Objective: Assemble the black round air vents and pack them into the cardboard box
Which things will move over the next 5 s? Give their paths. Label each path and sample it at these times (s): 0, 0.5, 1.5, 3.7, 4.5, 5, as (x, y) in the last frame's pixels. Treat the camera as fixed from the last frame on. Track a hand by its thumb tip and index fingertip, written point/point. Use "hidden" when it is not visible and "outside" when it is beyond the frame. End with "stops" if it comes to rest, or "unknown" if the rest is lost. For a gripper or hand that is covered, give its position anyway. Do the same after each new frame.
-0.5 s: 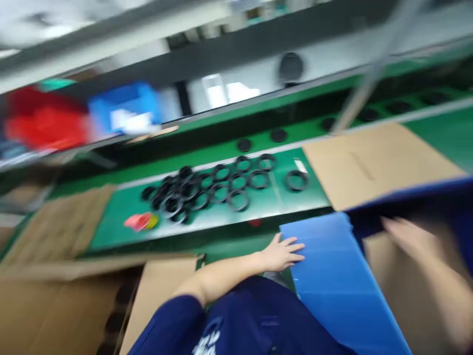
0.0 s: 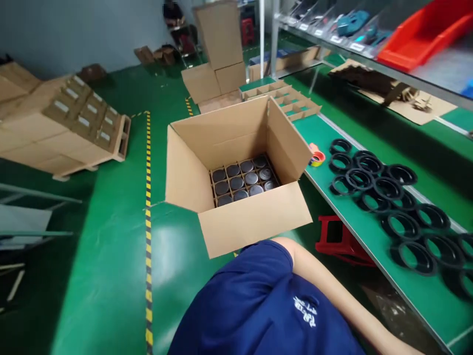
cardboard divider grid: (285, 101) (285, 101) (285, 101) (259, 39) (205, 154) (232, 167)

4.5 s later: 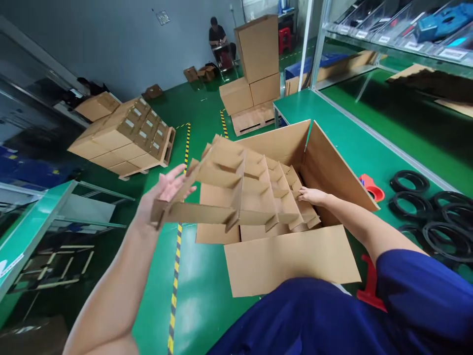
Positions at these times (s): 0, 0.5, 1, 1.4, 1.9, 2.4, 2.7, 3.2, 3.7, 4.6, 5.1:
cardboard divider grid: (240, 187) (266, 199) (273, 200) (277, 198) stops
left hand: (167, 171)/(187, 168) (236, 200)/(231, 200) (252, 213)/(247, 207) (287, 219)/(285, 215) outside outside outside outside outside outside outside

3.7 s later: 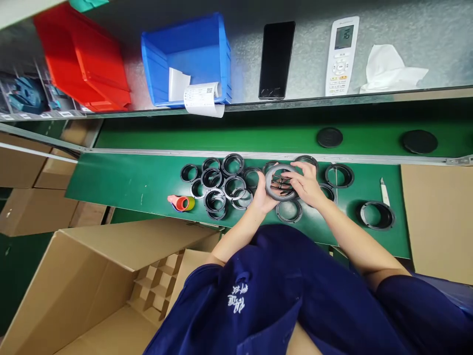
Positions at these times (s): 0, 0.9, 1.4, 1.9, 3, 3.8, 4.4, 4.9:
black round air vent: (282, 181) (293, 183) hidden hidden (342, 171) stops
black round air vent: (329, 137) (329, 137) (329, 137) hidden (289, 191) (307, 164) stops
black round air vent: (419, 141) (419, 141) (419, 141) (419, 141) (419, 141) (419, 141) (394, 136) (334, 161)
left hand: (260, 169)/(279, 164) (283, 174)/(297, 175) (283, 181)/(287, 184) (287, 175)/(288, 177) (267, 175)/(292, 178) (293, 219)/(292, 212) (285, 201)/(285, 200) (298, 169)/(291, 159)
right hand: (292, 180)/(282, 176) (289, 194)/(297, 167) (330, 166)/(346, 155) unknown

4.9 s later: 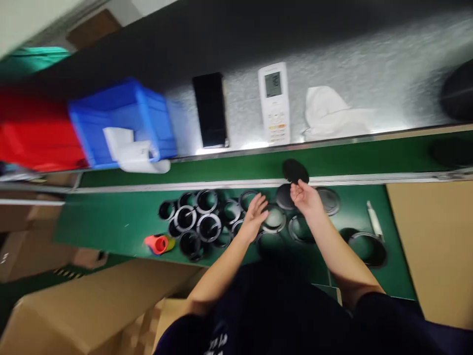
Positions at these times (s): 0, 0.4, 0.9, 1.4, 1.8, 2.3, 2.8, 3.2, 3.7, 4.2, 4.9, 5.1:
black round air vent: (310, 194) (247, 232) (251, 252) (252, 249) (291, 228) (301, 226) (304, 233) stops
black round air vent: (451, 151) (451, 151) (451, 151) (451, 151) (451, 151) (451, 151) (451, 151) (358, 194) (275, 232) (259, 217) (258, 240) (261, 243)
left hand: (267, 213)/(262, 198) (219, 221)/(246, 215) (222, 237)/(251, 238) (238, 236)/(261, 240) (256, 232)/(272, 233) (247, 244)/(257, 249) (251, 231)/(257, 232) (259, 225)/(261, 226) (261, 212)/(285, 221) (225, 231)/(253, 224) (240, 241)/(259, 236) (246, 245)/(262, 245)

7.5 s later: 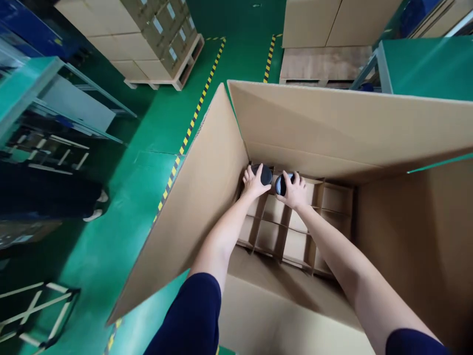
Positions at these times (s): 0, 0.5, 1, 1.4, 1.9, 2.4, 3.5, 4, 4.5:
black round air vent: hidden hidden hidden hidden outside hidden (337, 192) (336, 193) (352, 196)
black round air vent: outside outside outside outside outside outside (313, 189) stops
left hand: (269, 187)/(261, 165) (266, 185)/(262, 174) (312, 209)/(307, 199) outside unknown
right hand: (277, 196)/(284, 172) (275, 188)/(281, 176) (318, 342)/(310, 326) unknown

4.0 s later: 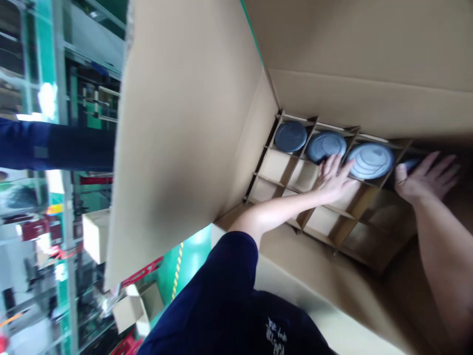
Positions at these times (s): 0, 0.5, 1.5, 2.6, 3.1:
black round air vent: (414, 168) (460, 184) hidden hidden hidden
left hand: (352, 180)/(351, 161) (309, 209)/(306, 203) outside outside unknown

